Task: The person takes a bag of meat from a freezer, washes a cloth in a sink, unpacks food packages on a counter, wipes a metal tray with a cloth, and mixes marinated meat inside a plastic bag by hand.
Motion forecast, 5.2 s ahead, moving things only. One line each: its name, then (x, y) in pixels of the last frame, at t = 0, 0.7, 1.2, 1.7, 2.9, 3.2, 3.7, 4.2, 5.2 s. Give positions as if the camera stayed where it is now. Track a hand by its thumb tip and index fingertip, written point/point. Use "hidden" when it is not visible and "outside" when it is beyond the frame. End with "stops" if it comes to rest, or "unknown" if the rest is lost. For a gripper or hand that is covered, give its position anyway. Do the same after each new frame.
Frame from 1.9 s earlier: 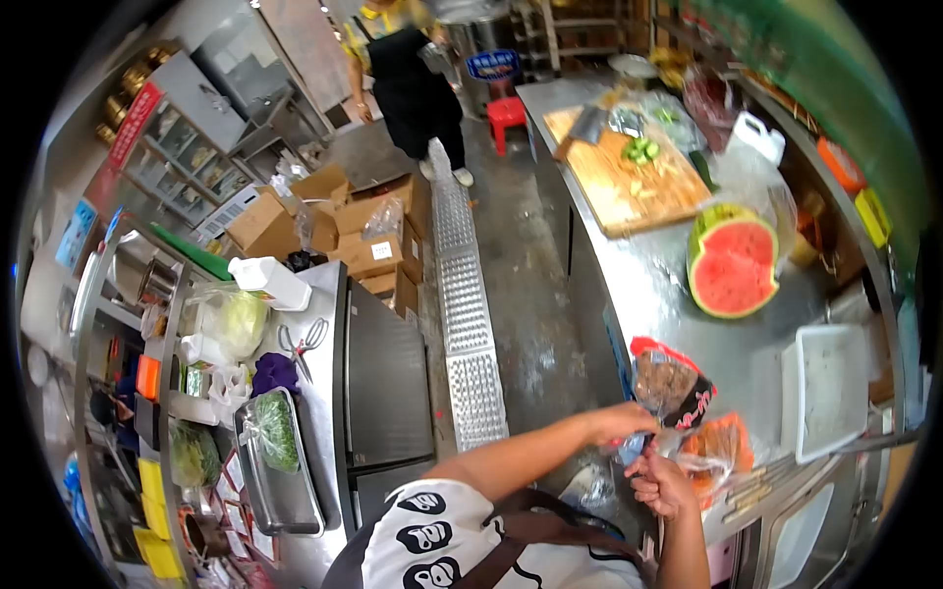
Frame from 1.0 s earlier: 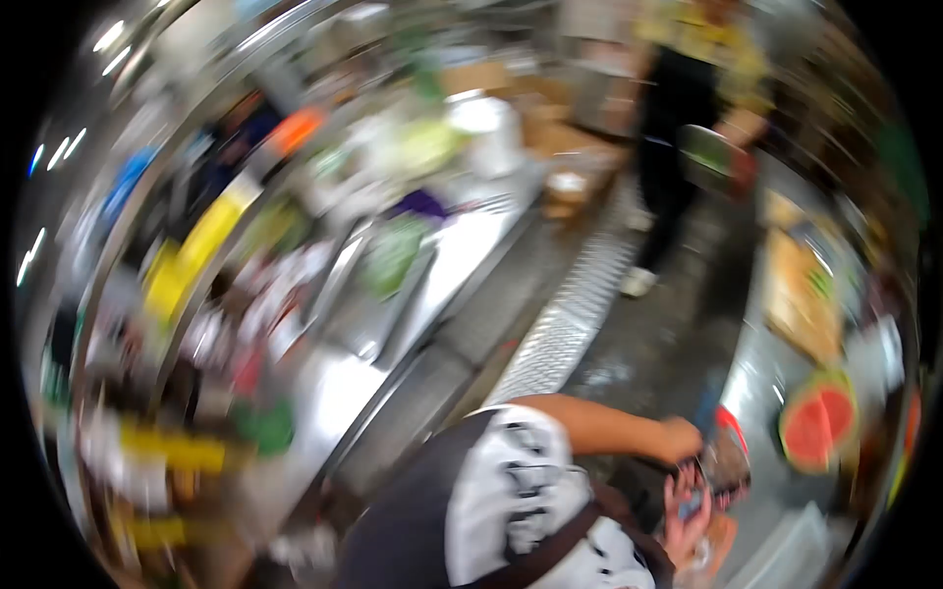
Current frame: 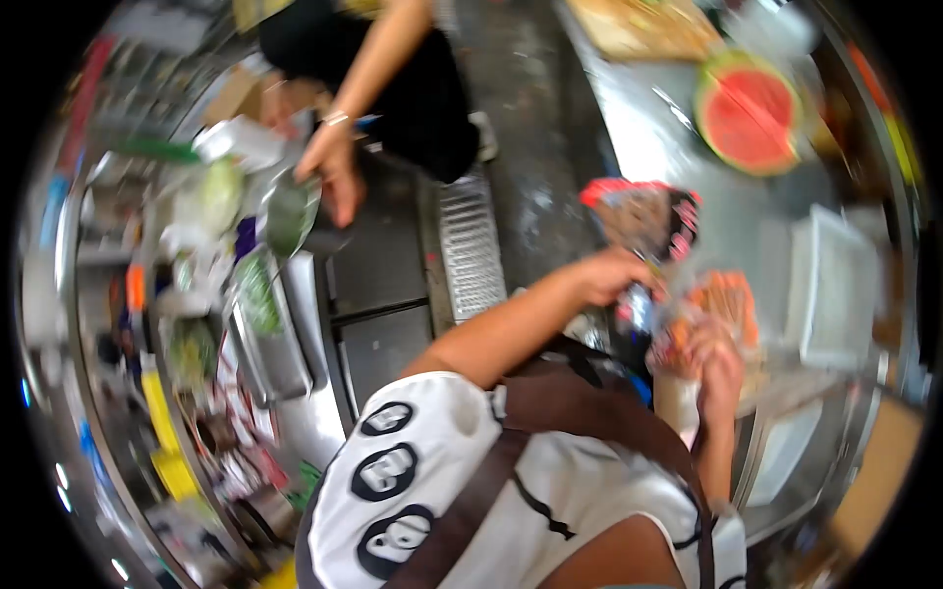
red and black printed bag of meat: (642, 224) (648, 215) (653, 212) (649, 213) (485, 274) (486, 260) (479, 295) (435, 299) hidden
stainless steel freezer door: (577, 155) (577, 155) (577, 155) (577, 155) (577, 155) (569, 118) (586, 119) (537, 127) (507, 127)
left hand: (655, 282)/(661, 284) (647, 255)/(655, 269) (624, 279)/(622, 268) (639, 220)/(635, 215) (495, 298)/(493, 307) (501, 293)/(500, 298) (491, 327)/(493, 334) (437, 312)/(439, 312) (366, 303)/(370, 301)
right hand: (699, 345)/(692, 353) (658, 271)/(635, 278) (645, 256)/(628, 251) (645, 258)/(633, 267) (541, 113)/(547, 105) (553, 61)/(557, 55) (560, 59)/(564, 52) (491, 58)/(487, 51) (538, 145)/(551, 109)

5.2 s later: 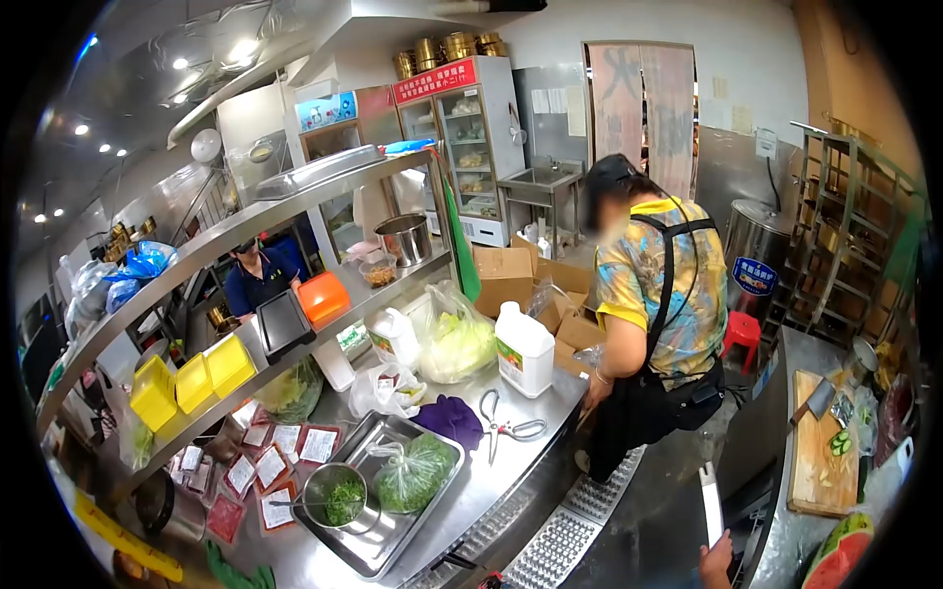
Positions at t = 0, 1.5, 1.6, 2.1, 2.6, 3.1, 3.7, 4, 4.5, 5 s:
red and black printed bag of meat: hidden (665, 570) (689, 571) outside hidden hidden hidden hidden hidden hidden
stainless steel freezer door: (704, 533) outside outside outside (624, 584) (662, 578) (662, 578) (662, 578) (662, 578) (668, 560)
left hand: (508, 586)/(506, 583) outside outside (508, 572)/(499, 579) (625, 497)/(600, 498) (527, 575)/(523, 573) (557, 582)/(550, 560) outside outside (712, 565)/(702, 564)
right hand: (704, 552)/(732, 531) (678, 575)/(675, 581) (697, 579)/(694, 580) outside (726, 540)/(713, 550) (619, 267)/(590, 258) (600, 274)/(591, 268) (606, 335)/(581, 357) unknown

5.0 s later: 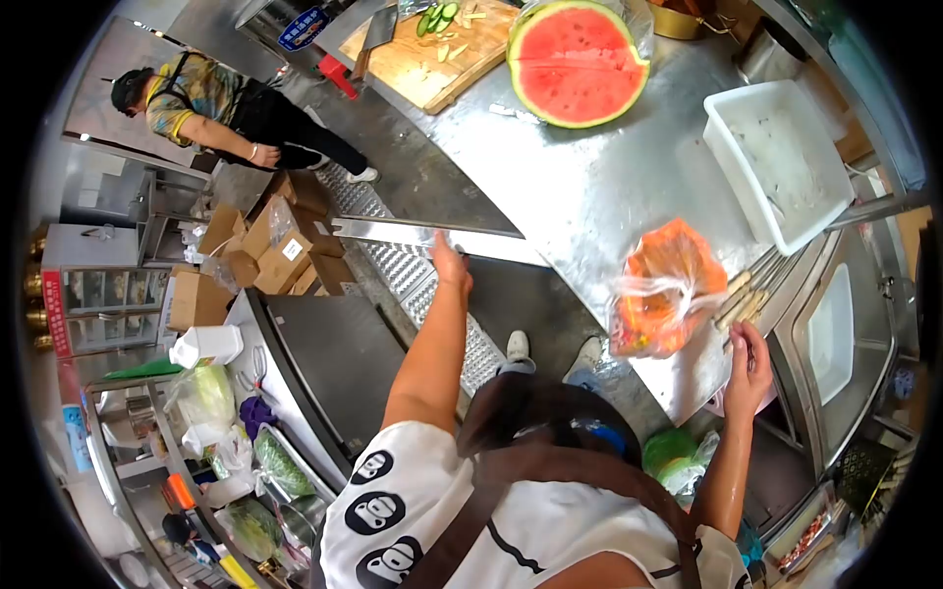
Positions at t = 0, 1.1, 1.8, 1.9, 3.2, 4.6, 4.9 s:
clear and orange plastic bag of marinated meat: (667, 287) (671, 285) (668, 280) (669, 281) (709, 257) (665, 269) (668, 272)
left hand: (433, 231)/(442, 232) (676, 313)/(687, 276) (669, 311)/(674, 306) (664, 306)/(669, 301) (699, 257)/(700, 230) (636, 287)/(614, 215) (679, 370)/(695, 324)
right hand: (741, 340)/(744, 324) (701, 307)/(712, 280) (706, 286)/(694, 260) (709, 277)/(700, 249) (797, 227)/(797, 213) (714, 317)/(771, 296) (720, 436)/(728, 408)

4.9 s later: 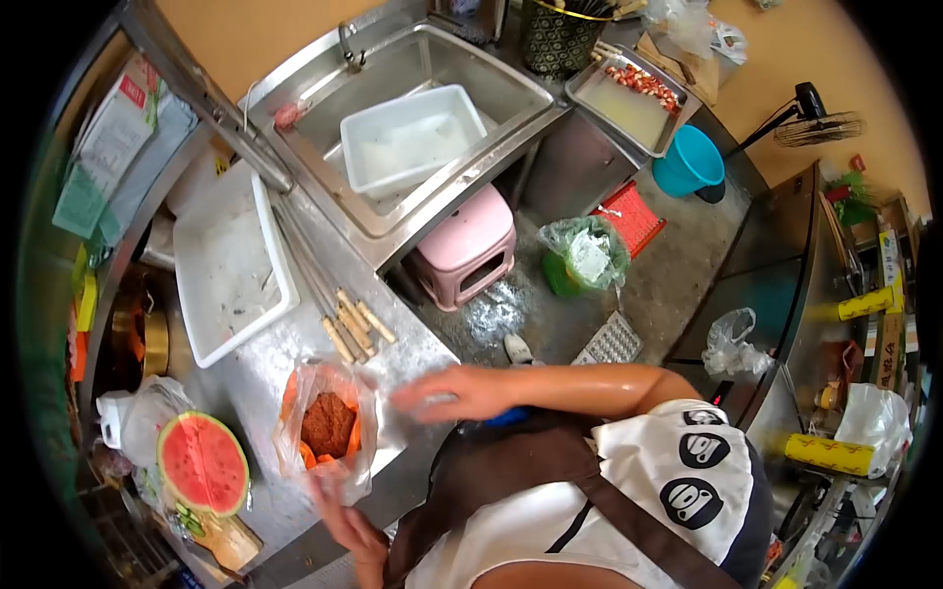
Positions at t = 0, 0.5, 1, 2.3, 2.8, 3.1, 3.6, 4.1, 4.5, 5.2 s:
steel pot of chopped greens with a spoon: hidden hidden outside outside outside outside outside outside (704, 573) (705, 557)
left hand: (348, 507)/(323, 477) (416, 422)/(409, 420) (548, 320)/(544, 315) (671, 457)/(669, 453) (634, 498)/(635, 491) (596, 559)/(598, 548) outside outside (711, 568)/(709, 564) outside/(644, 587)
right hand: (426, 419)/(403, 407) (621, 371)/(595, 352) (693, 448)/(686, 437) outside/(604, 584) outside outside outside outside outside outside

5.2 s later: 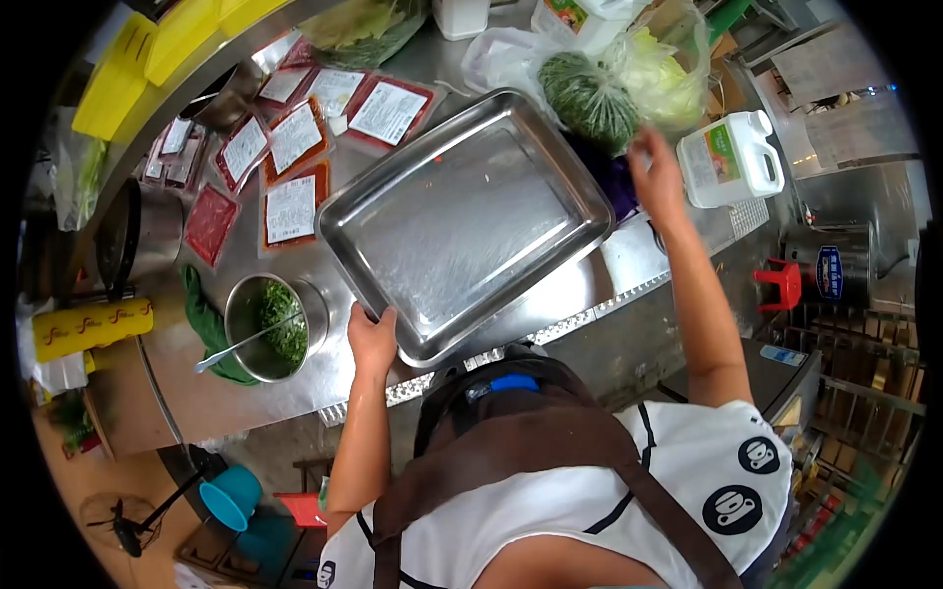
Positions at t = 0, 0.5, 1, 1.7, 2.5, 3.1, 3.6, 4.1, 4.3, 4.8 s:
rectangular stainless steel tray: (466, 224) (458, 287) (431, 382) outside outside outside outside outside outside outside
purple cloth: (611, 177) (592, 179) (503, 250) outside outside outside outside outside outside outside
left hand: (393, 312)/(382, 302) (406, 385)/(395, 361) (439, 488)/(369, 464) outside outside outside outside outside outside outside
right hand: (626, 154)/(641, 129) (616, 170)/(620, 146) (538, 182)/(537, 130) outside outside outside outside outside outside outside

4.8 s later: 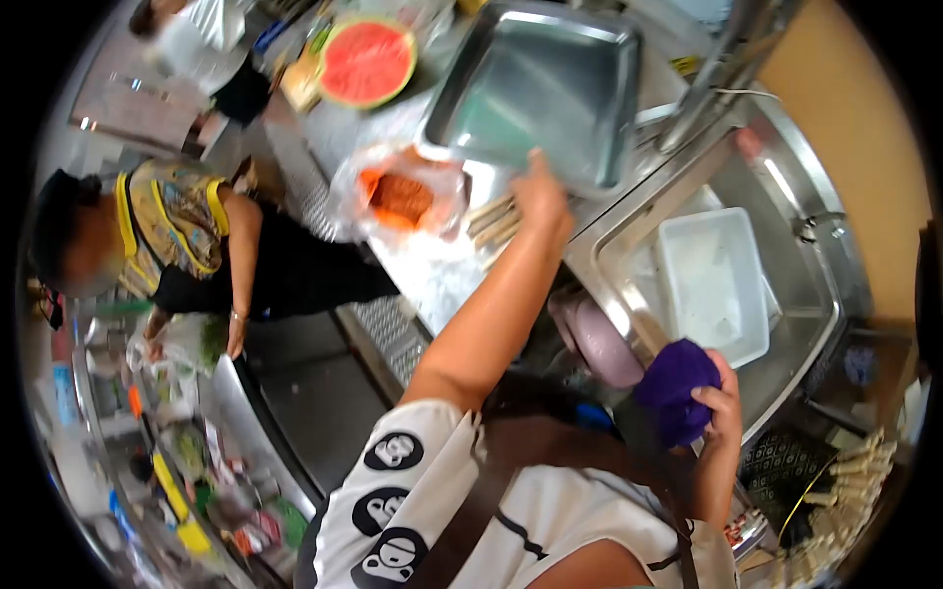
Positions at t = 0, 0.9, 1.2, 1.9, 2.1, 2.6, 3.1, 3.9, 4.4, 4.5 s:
purple cloth: (678, 390) (577, 225) stops
left hand: (535, 153)/(537, 164) (402, 215)/(411, 202) (399, 224)/(409, 210) (387, 196)/(391, 192) (394, 195)/(389, 191) (406, 210)/(410, 214) (407, 213)/(399, 200) (409, 219)/(412, 205) (400, 218)/(402, 214) (397, 210)/(399, 205)
right hand: (698, 395)/(692, 353) (528, 258)/(532, 257) (716, 344)/(705, 347) unknown

